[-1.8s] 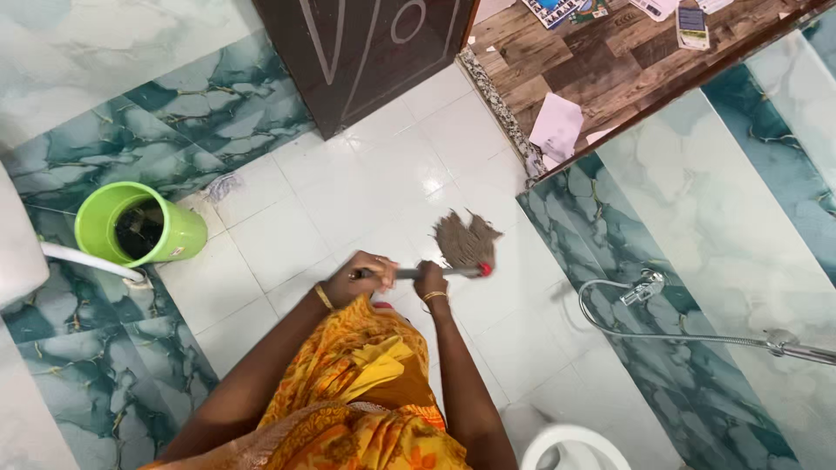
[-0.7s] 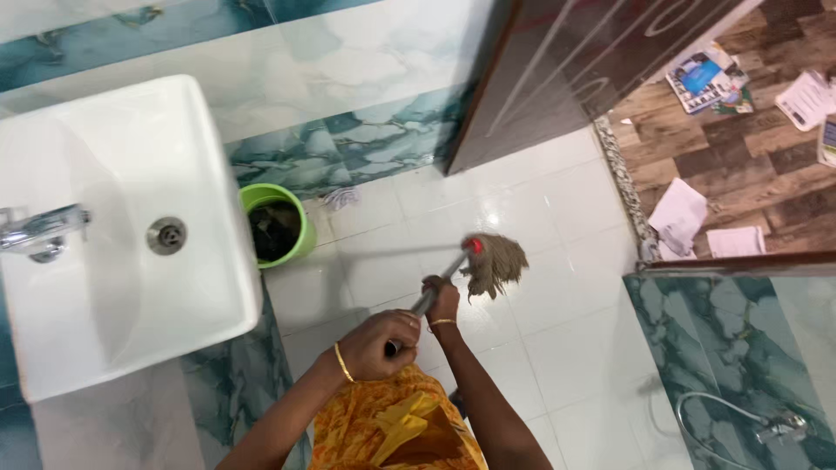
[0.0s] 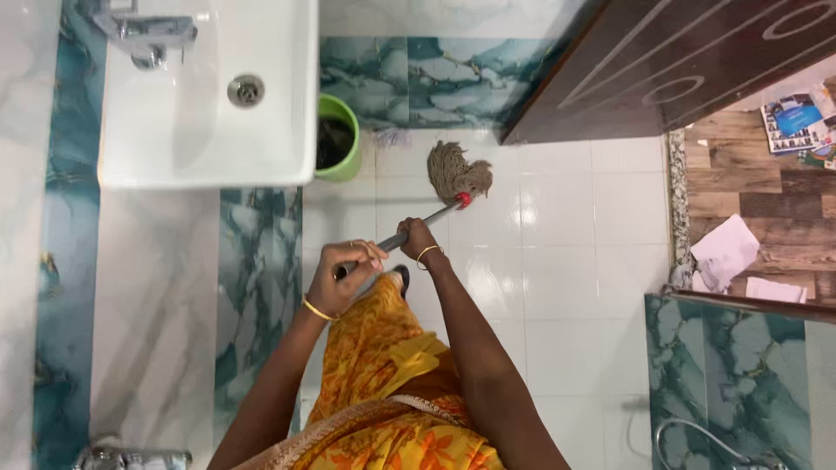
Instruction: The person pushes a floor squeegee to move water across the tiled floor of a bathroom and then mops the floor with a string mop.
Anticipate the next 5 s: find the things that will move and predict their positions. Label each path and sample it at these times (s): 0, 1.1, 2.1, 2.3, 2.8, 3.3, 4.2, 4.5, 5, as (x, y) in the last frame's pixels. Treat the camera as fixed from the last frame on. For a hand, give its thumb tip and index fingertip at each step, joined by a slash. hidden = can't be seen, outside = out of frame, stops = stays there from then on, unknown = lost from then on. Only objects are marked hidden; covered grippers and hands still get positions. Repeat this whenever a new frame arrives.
string mop with grey handle: (455, 204) (613, 349) (368, 284) (405, 298) (560, 356) (599, 363) (299, 215) (308, 248) (443, 270)
left hand: (376, 261)/(371, 271) (543, 403)/(543, 402) (256, 429)/(266, 440) (232, 404)/(243, 422) (483, 377)/(488, 381) (543, 423)/(532, 420) (303, 365)/(299, 372) (221, 359)/(231, 366) (315, 354)/(324, 363)
right hand: (403, 237)/(400, 234) (535, 347)/(536, 340) (321, 324)/(322, 321) (330, 320)/(327, 317) (490, 348)/(491, 336) (537, 376)/(540, 364) (311, 280)/(311, 281) (281, 301)/(281, 295) (371, 309)/(368, 303)

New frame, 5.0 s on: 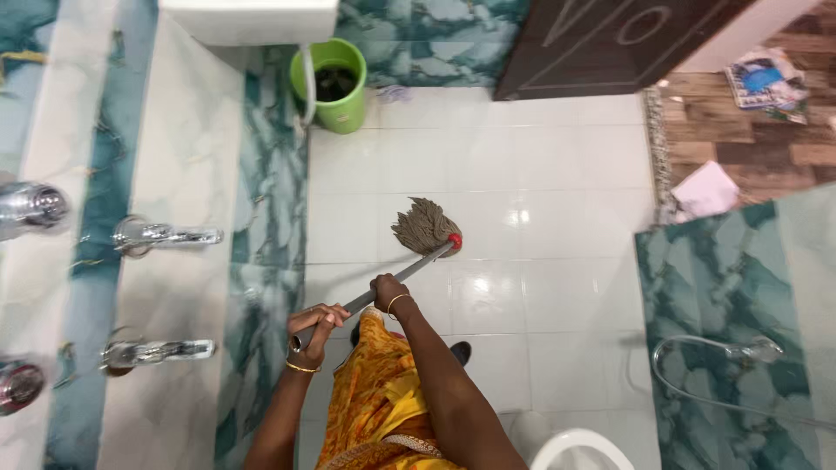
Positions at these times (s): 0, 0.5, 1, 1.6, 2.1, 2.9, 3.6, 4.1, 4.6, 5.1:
string mop with grey handle: (445, 245) (575, 273) (605, 214) (589, 186) (580, 342) (631, 401) (628, 131) (589, 223) (598, 383) (566, 328)
left hand: (332, 313)/(340, 325) (483, 301)/(484, 305) (536, 210)/(535, 217) (499, 86)/(482, 98) (539, 217)/(535, 223) (587, 320)/(588, 321) (559, 90)/(565, 88) (515, 144)/(514, 152) (530, 326)/(530, 334) (455, 327)/(460, 327)
right hand: (379, 298)/(376, 293) (483, 289)/(489, 285) (515, 228)/(520, 225) (479, 155)/(484, 155) (506, 256)/(508, 261) (555, 337)/(559, 336) (521, 143)/(519, 143) (494, 202)/(492, 201) (513, 352)/(535, 348) (462, 322)/(464, 317)

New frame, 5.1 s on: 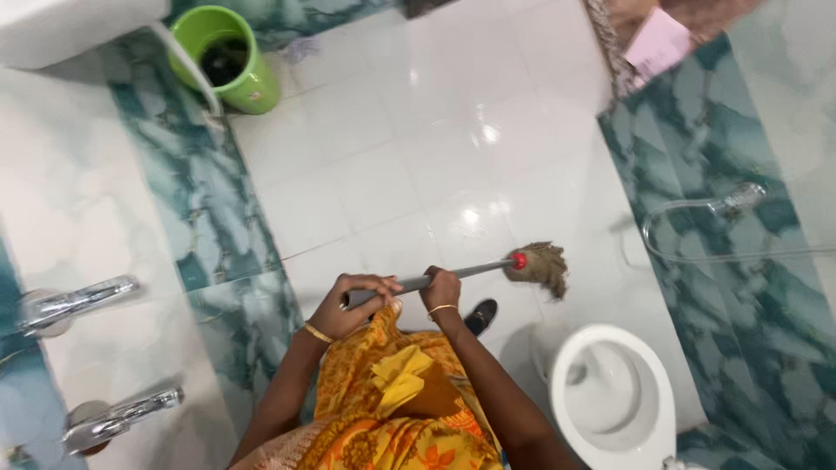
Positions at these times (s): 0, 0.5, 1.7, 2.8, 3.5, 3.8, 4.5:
string mop with grey handle: (511, 262) (285, 217) (568, 302) (242, 296) (189, 182) (192, 200) outside
left hand: (386, 300)/(390, 299) (254, 363)/(257, 349) (536, 373)/(542, 376) (297, 442)/(295, 446) (331, 256)/(326, 254) (333, 306)/(324, 295) outside
right hand: (424, 280)/(425, 275) (289, 289)/(286, 284) (526, 317)/(530, 311) (307, 339)/(301, 340) (291, 221)/(282, 219) (299, 242)/(295, 243) (389, 450)/(385, 443)

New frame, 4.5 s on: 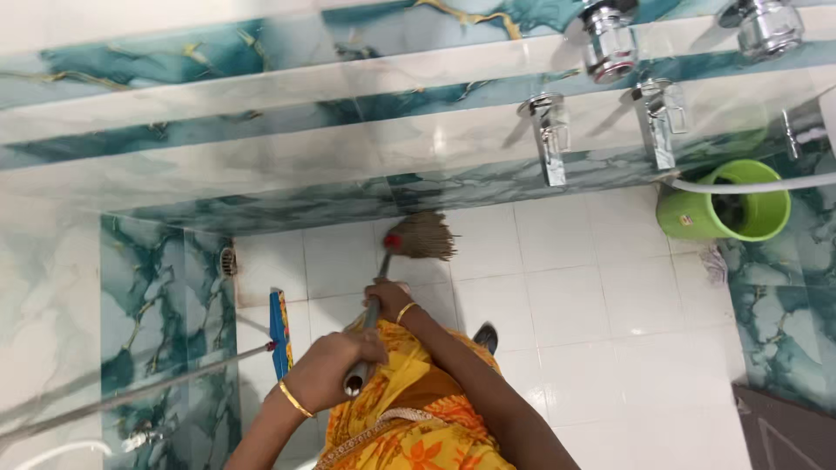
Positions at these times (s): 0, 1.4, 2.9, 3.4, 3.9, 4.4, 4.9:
string mop with grey handle: (391, 249) (544, 363) (422, 449) outside outside outside outside
left hand: (365, 376)/(379, 364) outside/(509, 466) outside outside outside outside outside
right hand: (367, 304)/(374, 301) (503, 389)/(503, 385) (468, 430)/(474, 436) outside outside (523, 459)/(525, 463) (462, 428)/(461, 432)

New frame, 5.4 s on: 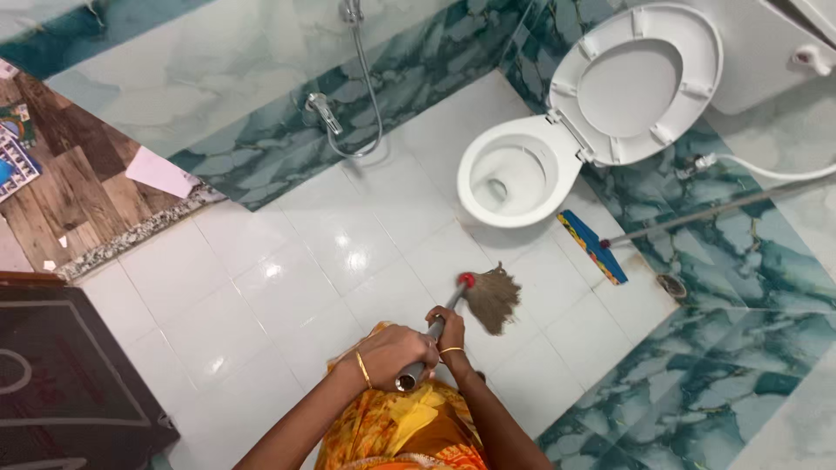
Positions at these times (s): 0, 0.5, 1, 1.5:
string mop with grey handle: (464, 286) (411, 221) (411, 171) (398, 172)
left hand: (421, 377)/(424, 373) (397, 331)/(396, 332) (371, 322)/(376, 317) (346, 330)/(347, 327)
right hand: (432, 319)/(431, 320) (395, 269)/(393, 277) (389, 246)/(384, 240) (372, 257)/(367, 250)

